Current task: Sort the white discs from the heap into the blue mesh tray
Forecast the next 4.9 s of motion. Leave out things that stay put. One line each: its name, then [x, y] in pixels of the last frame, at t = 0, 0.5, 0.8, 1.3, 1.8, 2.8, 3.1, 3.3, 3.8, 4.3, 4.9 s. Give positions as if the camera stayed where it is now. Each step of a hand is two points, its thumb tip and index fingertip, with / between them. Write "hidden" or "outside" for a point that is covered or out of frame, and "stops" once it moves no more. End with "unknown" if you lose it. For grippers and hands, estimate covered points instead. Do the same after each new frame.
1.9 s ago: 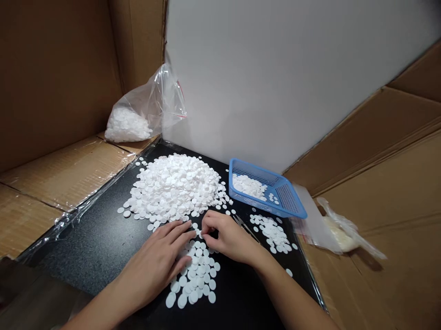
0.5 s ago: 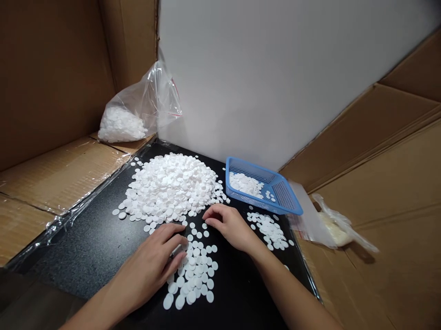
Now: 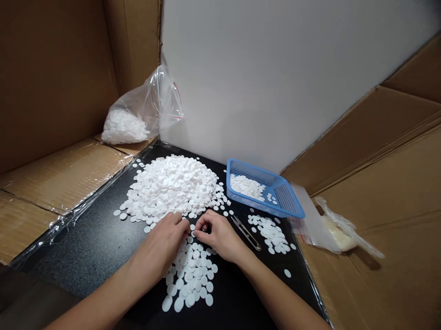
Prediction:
left hand: [181, 231]/[187, 240] [199, 226]/[196, 224] [198, 224]/[191, 223] [198, 226]/[196, 224] [177, 237]/[184, 243] [171, 243]/[190, 229] [174, 236]/[184, 237] [174, 236]/[187, 232] [173, 235]/[186, 229] [176, 243]/[188, 229] [174, 235]/[190, 217]
right hand: [196, 232]/[196, 234] [195, 220]/[197, 227] [186, 235]/[197, 235] [196, 216]/[200, 230] [237, 202]/[236, 207] [206, 233]/[202, 238] [201, 235]/[197, 227] [193, 243]/[191, 229] [213, 228]/[206, 227] [199, 238]/[189, 242] [217, 213]/[204, 203]

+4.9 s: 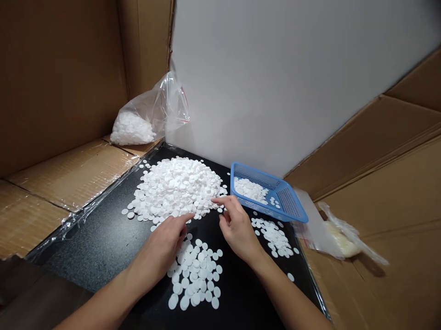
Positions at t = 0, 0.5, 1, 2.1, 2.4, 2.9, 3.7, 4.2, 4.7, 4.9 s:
metal thread snips: [250, 235] [250, 235] [250, 235] [226, 235] [217, 235] [213, 238] [212, 236] [211, 238] [212, 238] [222, 226]
white disc: hidden [189, 238] [189, 238] [206, 232] [205, 234] [206, 236] [205, 237] [205, 237] [205, 238] [206, 244]
left hand: [179, 235]/[195, 217] [188, 233]/[187, 208] [189, 232]/[186, 210] [211, 231]/[202, 212] [211, 232]/[203, 211] [211, 233]/[204, 213] [212, 235]/[204, 212] [212, 234]/[204, 212] [211, 237]/[205, 214] [209, 239]/[207, 219]
right hand: [222, 214]/[209, 204] [194, 234]/[190, 239] [190, 235]/[188, 239] [236, 225]/[224, 210] [221, 237]/[208, 220] [218, 240]/[205, 226] [218, 239]/[206, 224] [217, 241]/[204, 227] [217, 240]/[204, 229] [227, 229]/[219, 221]

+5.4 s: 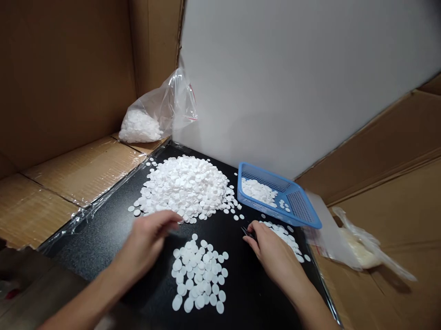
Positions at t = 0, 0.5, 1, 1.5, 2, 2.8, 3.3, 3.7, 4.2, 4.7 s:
metal thread snips: [249, 234] [259, 247] stops
left hand: [170, 224]/[180, 226] [169, 232]/[165, 234] [177, 233]/[181, 240] [174, 231]/[174, 234] [171, 232]/[185, 238] [173, 233]/[187, 221] [177, 236]/[190, 223] [173, 238]/[194, 220] [157, 237]/[181, 212] [164, 231]/[181, 214]
right hand: [248, 235]/[250, 236] [192, 222]/[194, 223] [205, 226]/[197, 232] [198, 218]/[195, 223] [205, 227]/[198, 228] [198, 230]/[194, 237] [187, 234]/[187, 236] [206, 226]/[200, 231] [199, 230]/[190, 233] [190, 229]/[186, 226]

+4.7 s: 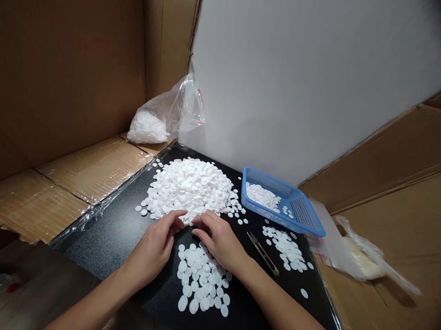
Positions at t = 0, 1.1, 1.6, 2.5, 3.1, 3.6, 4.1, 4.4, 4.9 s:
handful of white discs: [203, 278] [203, 278] [203, 278] [203, 278] [203, 278] [201, 275] [199, 271] [201, 270] [197, 264]
left hand: [171, 231]/[188, 215] [179, 229]/[187, 222] [176, 222]/[180, 214] [167, 221]/[170, 208] [174, 253]/[194, 224] [176, 253]/[193, 221] [184, 255]/[203, 225] [170, 285]/[189, 235] [190, 255]/[207, 227]
right hand: [196, 230]/[192, 227] [199, 227]/[191, 228] [197, 233]/[195, 239] [286, 232]/[284, 240] [210, 270]/[206, 249] [204, 315]/[204, 251] [186, 307]/[201, 233] [204, 319]/[216, 237] [188, 273]/[189, 236]

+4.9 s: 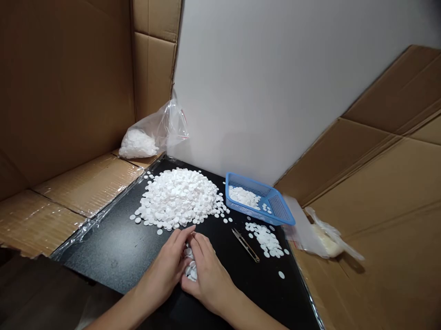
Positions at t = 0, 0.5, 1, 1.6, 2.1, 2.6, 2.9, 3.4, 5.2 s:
handful of white discs: [190, 263] [185, 261] [220, 221] [249, 188] [247, 196] stops
left hand: [183, 256]/[197, 229] [174, 252]/[187, 232] [172, 248]/[180, 233] [202, 273]/[220, 254] [185, 298]/[190, 247] outside/[186, 281] outside/[194, 286] outside/[188, 269] unknown
right hand: [183, 273]/[182, 239] [173, 264]/[180, 249] [175, 254]/[178, 258] [237, 179]/[238, 180] [244, 203]/[235, 203] [190, 270]/[202, 245] [193, 245]/[201, 242] [194, 248]/[203, 258] [172, 217]/[179, 192]

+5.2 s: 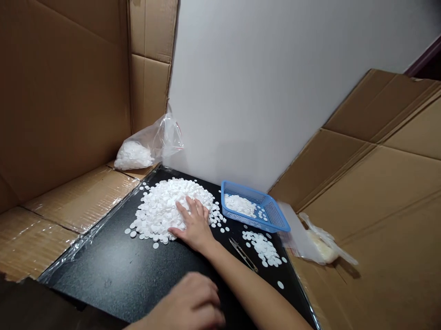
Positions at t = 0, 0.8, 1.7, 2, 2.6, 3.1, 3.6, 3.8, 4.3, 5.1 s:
metal thread snips: [243, 255] [243, 255] [243, 255] [243, 255] [243, 255] [243, 255] [243, 255] [243, 255] [243, 247] [225, 267]
white disc: hidden hidden hidden hidden hidden hidden hidden [202, 263] [210, 261] [214, 267]
right hand: [170, 229]/[177, 203] [191, 268]/[189, 247] [208, 287]/[214, 287] [214, 284]/[216, 288] [210, 277]/[212, 281] [199, 274]/[193, 275] [195, 276]/[198, 281] [202, 263]/[207, 269] [245, 254]/[247, 250] [230, 275]/[218, 255]

